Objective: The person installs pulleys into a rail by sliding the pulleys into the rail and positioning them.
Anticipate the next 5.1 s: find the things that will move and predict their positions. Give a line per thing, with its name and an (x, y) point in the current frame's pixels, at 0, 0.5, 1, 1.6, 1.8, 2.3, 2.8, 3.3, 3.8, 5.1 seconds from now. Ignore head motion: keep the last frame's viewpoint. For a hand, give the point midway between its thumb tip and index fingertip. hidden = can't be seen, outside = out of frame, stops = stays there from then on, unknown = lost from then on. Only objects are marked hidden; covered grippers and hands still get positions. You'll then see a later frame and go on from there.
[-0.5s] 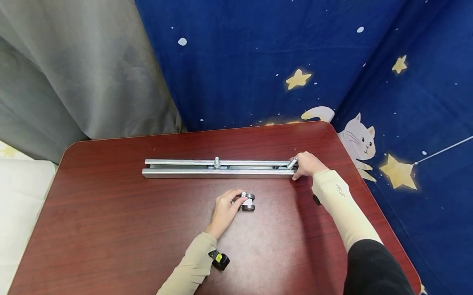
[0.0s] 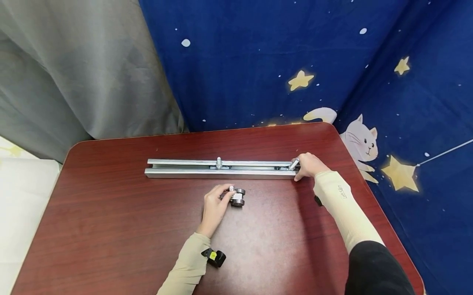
metal pulley with wheels and bolt: (237, 197) (214, 193) (185, 193) (156, 192) (146, 192) (132, 186) (131, 176) (137, 169) (140, 168) (151, 165)
left hand: (229, 189) (204, 184) (174, 183) (142, 184) (130, 183) (114, 177) (113, 166) (120, 158) (123, 156) (141, 156)

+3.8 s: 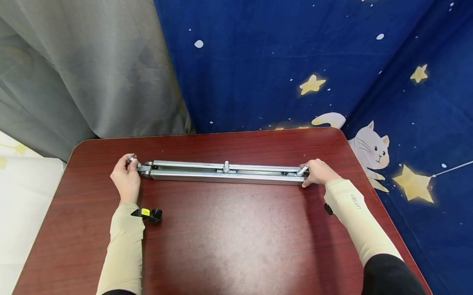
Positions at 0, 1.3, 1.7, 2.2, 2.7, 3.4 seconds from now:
metal pulley with wheels and bolt: (146, 170) (157, 166) (161, 166) stops
left hand: (128, 157) (147, 158) (150, 158) stops

